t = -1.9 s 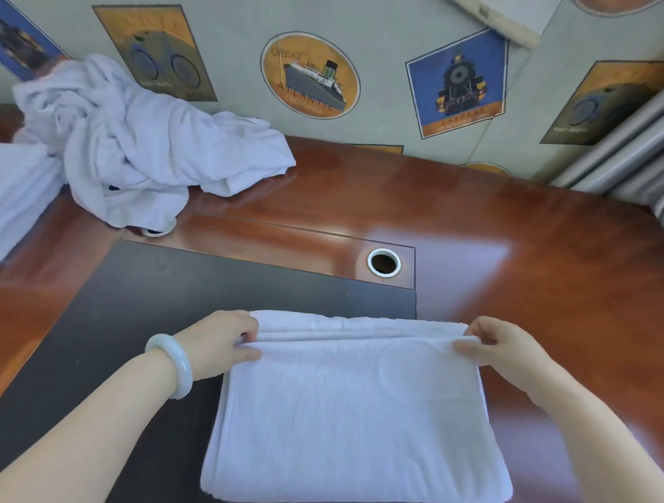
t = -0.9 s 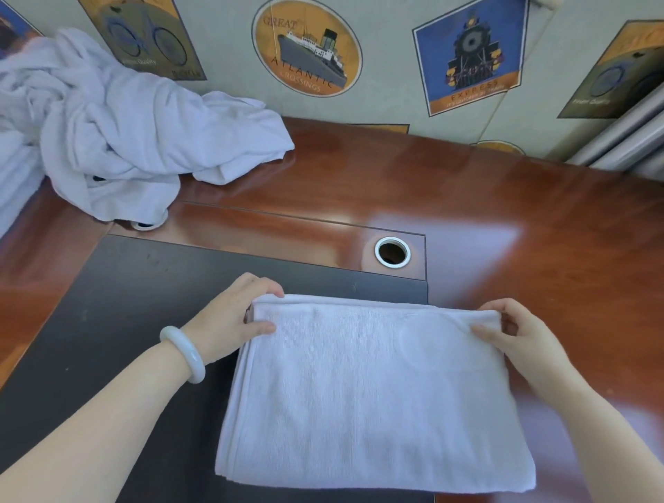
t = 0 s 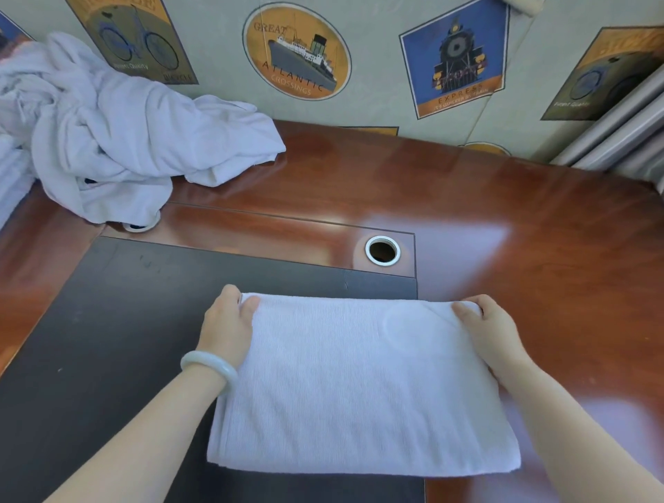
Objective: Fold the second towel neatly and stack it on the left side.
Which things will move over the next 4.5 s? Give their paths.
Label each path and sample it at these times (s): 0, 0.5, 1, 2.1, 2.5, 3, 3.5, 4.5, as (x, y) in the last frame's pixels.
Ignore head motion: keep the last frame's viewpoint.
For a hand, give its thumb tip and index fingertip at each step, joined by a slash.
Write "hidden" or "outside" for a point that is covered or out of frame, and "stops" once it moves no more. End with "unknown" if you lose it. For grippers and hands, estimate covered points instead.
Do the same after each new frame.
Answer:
left hand: (250, 293)/(237, 311) (418, 340)/(425, 309) (467, 347)/(480, 318) (425, 331)/(421, 295) (333, 321)/(331, 286) (225, 372)/(232, 369) (247, 396)/(239, 386) (328, 329)/(325, 291)
right hand: (459, 304)/(459, 309) (466, 301)/(480, 330) (492, 393)/(512, 426) (472, 341)/(484, 317) (433, 332)/(436, 302) (260, 323)/(244, 294) (256, 315)/(258, 287) (370, 325)/(374, 293)

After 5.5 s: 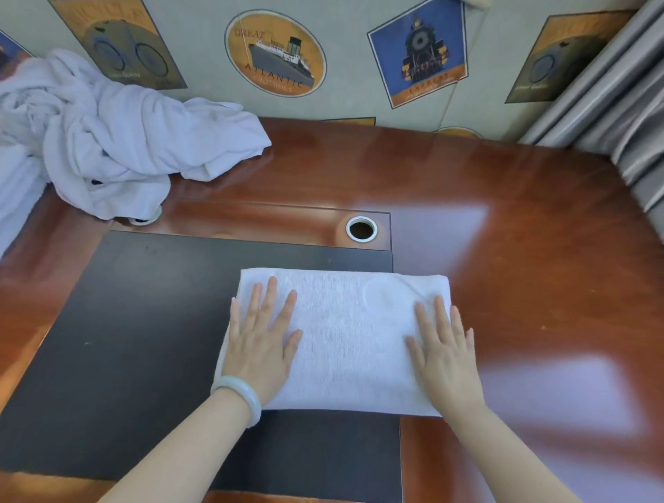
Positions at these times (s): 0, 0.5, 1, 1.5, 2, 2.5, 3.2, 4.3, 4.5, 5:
folded white towel: (344, 340) (344, 340) (344, 340) (344, 340) (345, 342) (327, 337) outside outside outside outside
left hand: (293, 328)/(286, 292) (351, 375)/(351, 323) (261, 337)/(264, 311) (276, 289)/(272, 263) (252, 316)/(230, 324) (240, 315)/(236, 327) outside outside outside outside
right hand: (414, 337)/(424, 304) (353, 349)/(355, 315) (437, 349)/(460, 325) (404, 296)/(415, 271) (440, 332)/(446, 339) (403, 300)/(409, 299) outside/(18, 242) outside outside outside

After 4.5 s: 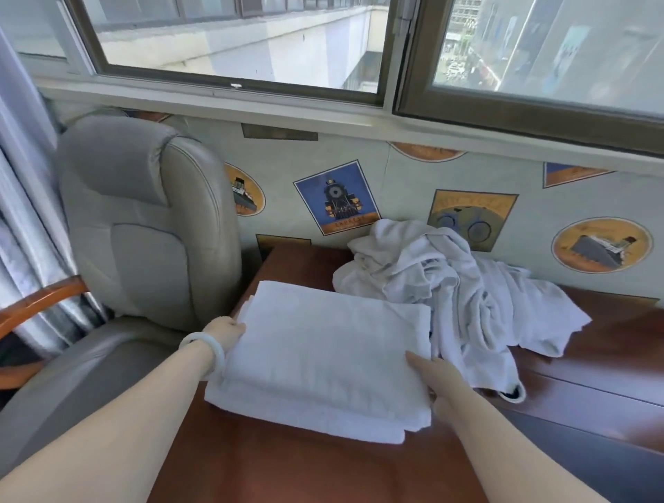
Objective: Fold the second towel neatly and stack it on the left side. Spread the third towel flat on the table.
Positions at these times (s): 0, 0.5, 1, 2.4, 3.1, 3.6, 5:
folded white towel: (332, 353) (345, 352) (486, 391) stops
large white towel: (524, 306) (524, 306) (524, 306) outside outside outside outside
left hand: (241, 324)/(240, 336) (293, 319)/(279, 293) (521, 334)/(501, 300) outside/(638, 409) outside outside outside
right hand: (403, 355)/(405, 358) (436, 353)/(434, 358) (595, 346)/(586, 344) outside outside outside outside

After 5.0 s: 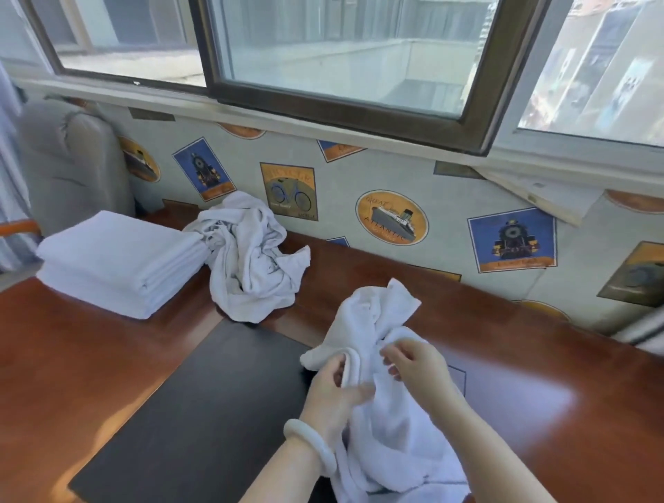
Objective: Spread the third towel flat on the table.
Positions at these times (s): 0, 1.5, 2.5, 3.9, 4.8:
large white towel: (386, 404) (379, 395) (378, 413) (450, 321) (426, 360)
left hand: (374, 389)/(360, 377) (322, 354)/(337, 368) (352, 346)/(356, 350) (400, 245)/(418, 254) (472, 439)/(442, 417)
right hand: (388, 349)/(383, 366) (338, 374)/(343, 389) (361, 352)/(351, 315) (580, 136)/(612, 121) (560, 236)/(579, 233)

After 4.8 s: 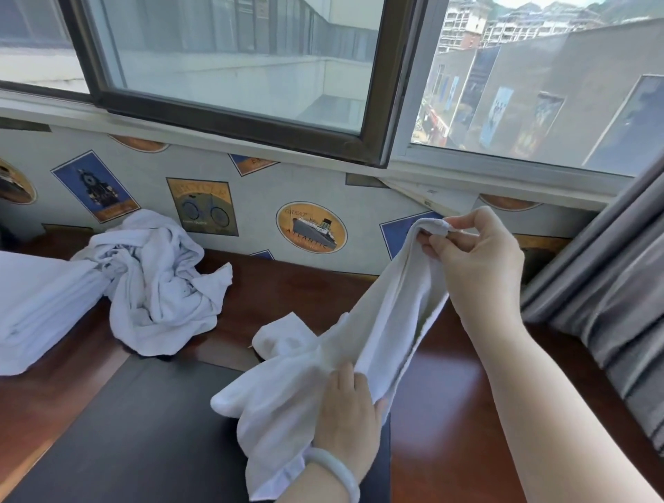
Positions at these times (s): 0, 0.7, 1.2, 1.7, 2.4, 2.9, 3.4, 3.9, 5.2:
large white towel: (337, 363) (372, 372) (421, 368) (368, 428) (353, 428) (408, 397) (451, 217) (406, 323) (360, 454)
left hand: (391, 428)/(364, 414) (309, 403)/(315, 388) (286, 250)/(303, 261) (281, 466)/(308, 453) (368, 471)/(370, 466) (314, 311)/(305, 315) outside (307, 180)/(301, 179) outside
right hand: (434, 237)/(445, 234) (521, 278)/(530, 275) (598, 335)/(628, 332) (557, 414)/(565, 414) (558, 407)/(565, 400) (624, 339)/(624, 340) outside (599, 207)/(604, 205) outside

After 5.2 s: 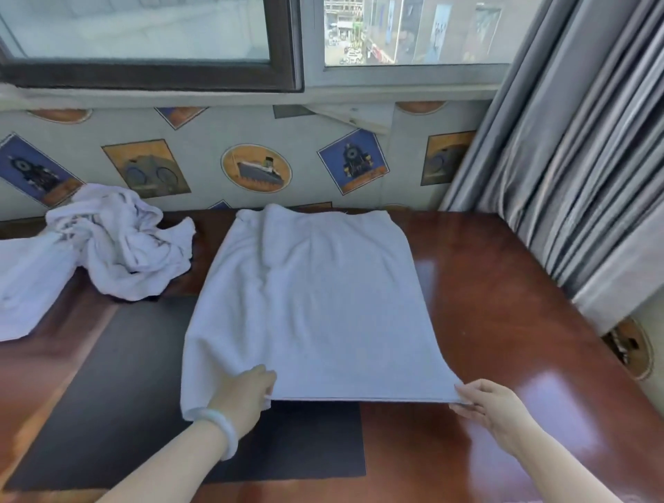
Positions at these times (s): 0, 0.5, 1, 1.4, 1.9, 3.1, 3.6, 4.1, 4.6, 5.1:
large white towel: (316, 306) (318, 344) (309, 342) (305, 343) (292, 352) (259, 369) (268, 365) (285, 352) stops
left hand: (255, 392)/(263, 399) (261, 479)/(283, 459) (203, 457)/(208, 440) (193, 452)/(196, 451) (156, 472)/(142, 460) (101, 498)/(104, 482) (129, 469)/(113, 463) (210, 431)/(202, 399) (268, 406)/(263, 372) (298, 405)/(294, 372)
right hand: (455, 390)/(462, 396) (492, 469)/(486, 462) (430, 486)/(411, 479) (384, 479)/(383, 475) (336, 484)/(339, 490) (278, 432)/(288, 393) (274, 435)/(288, 394) (277, 432)/(288, 395) (343, 403)/(355, 374) (466, 485)/(462, 461)

